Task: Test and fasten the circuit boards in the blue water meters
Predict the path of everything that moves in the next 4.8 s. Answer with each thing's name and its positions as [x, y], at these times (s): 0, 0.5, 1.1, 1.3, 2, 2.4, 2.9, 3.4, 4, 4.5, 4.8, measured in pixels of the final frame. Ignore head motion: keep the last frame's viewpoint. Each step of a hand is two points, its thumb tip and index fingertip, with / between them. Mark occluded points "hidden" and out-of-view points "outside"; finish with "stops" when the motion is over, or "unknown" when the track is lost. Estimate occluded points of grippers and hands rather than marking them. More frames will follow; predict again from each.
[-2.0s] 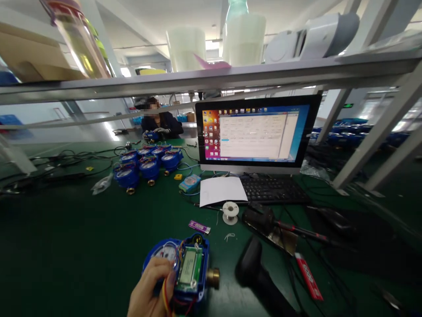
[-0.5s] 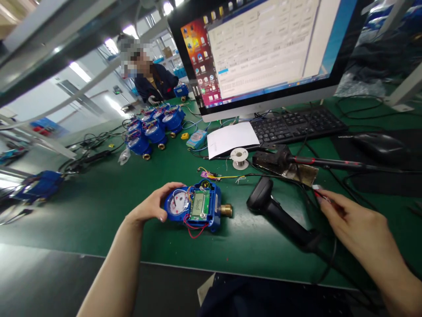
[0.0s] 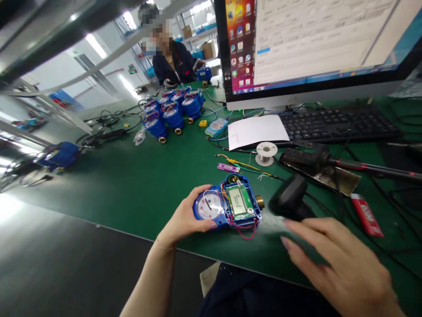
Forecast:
blue water meter with open circuit board: [226, 204] [227, 209] [233, 210] [231, 212] [232, 215] [232, 215] [231, 215] [232, 214] [237, 217] [248, 216] [245, 224]
red lighter: [367, 215] [367, 215] [367, 215] [367, 215] [367, 215] [367, 215] [367, 215] [367, 215] [368, 207] [333, 282] [301, 298]
left hand: [216, 223]/[209, 187] [213, 225]/[203, 190] [226, 220]/[224, 223] [226, 220]/[225, 223] [232, 216]/[229, 218] [238, 219]/[232, 220] [227, 216]/[224, 217] [231, 226]/[221, 203] [231, 227]/[212, 202] [247, 231]/[221, 200] [247, 248]/[214, 215]
right hand: [291, 241]/[289, 224] [247, 241]/[243, 230] [247, 210]/[237, 194] [239, 216]/[234, 210] [247, 215]/[242, 216] [247, 215]/[242, 216] [249, 215]/[242, 216] [258, 223]/[253, 211] [374, 218]/[373, 215] [319, 255]/[314, 278] [287, 260]/outside

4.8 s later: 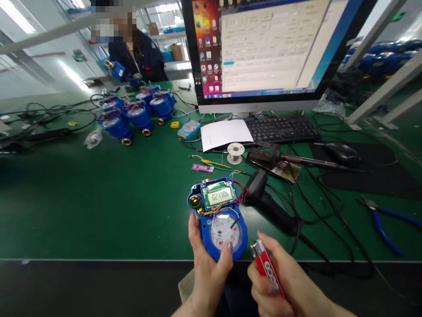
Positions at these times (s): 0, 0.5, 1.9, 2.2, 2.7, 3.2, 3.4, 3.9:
red lighter: [266, 268] [257, 251] [252, 245] [253, 244] [255, 242] [257, 243] stops
left hand: [223, 239]/[190, 214] [232, 239]/[198, 213] [228, 235]/[199, 208] stops
right hand: [255, 241]/[274, 291] [249, 232]/[262, 267] [246, 223]/[260, 265] [248, 224]/[261, 263] [250, 223]/[262, 260] [251, 226]/[265, 258] [252, 225]/[265, 256] [253, 223]/[265, 259]

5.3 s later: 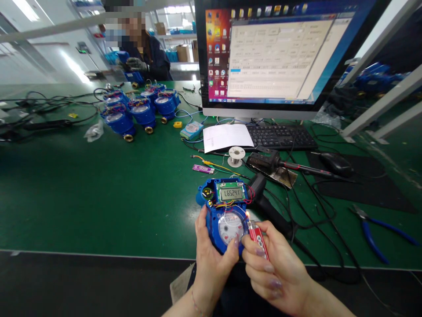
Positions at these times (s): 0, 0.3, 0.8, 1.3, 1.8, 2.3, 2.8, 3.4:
blue water meter with open circuit board: [226, 216] [226, 216] [226, 215] [226, 215] [224, 215] [224, 215] [215, 213] [216, 213]
red lighter: [258, 241] [258, 240] [256, 244] [254, 249] [253, 247] [252, 245] [272, 212] [244, 216]
left hand: [230, 235]/[204, 208] [229, 234]/[203, 208] [229, 234]/[204, 208] [230, 235]/[204, 208] [229, 233]/[201, 207] [229, 234]/[201, 207] [210, 225]/[189, 201] [208, 215]/[214, 212]
right hand: [251, 227]/[262, 253] [252, 224]/[262, 255] [251, 225]/[262, 260] [247, 232]/[260, 264] [247, 227]/[260, 265] [245, 229]/[256, 258] [246, 215]/[247, 216] [227, 213]/[224, 215]

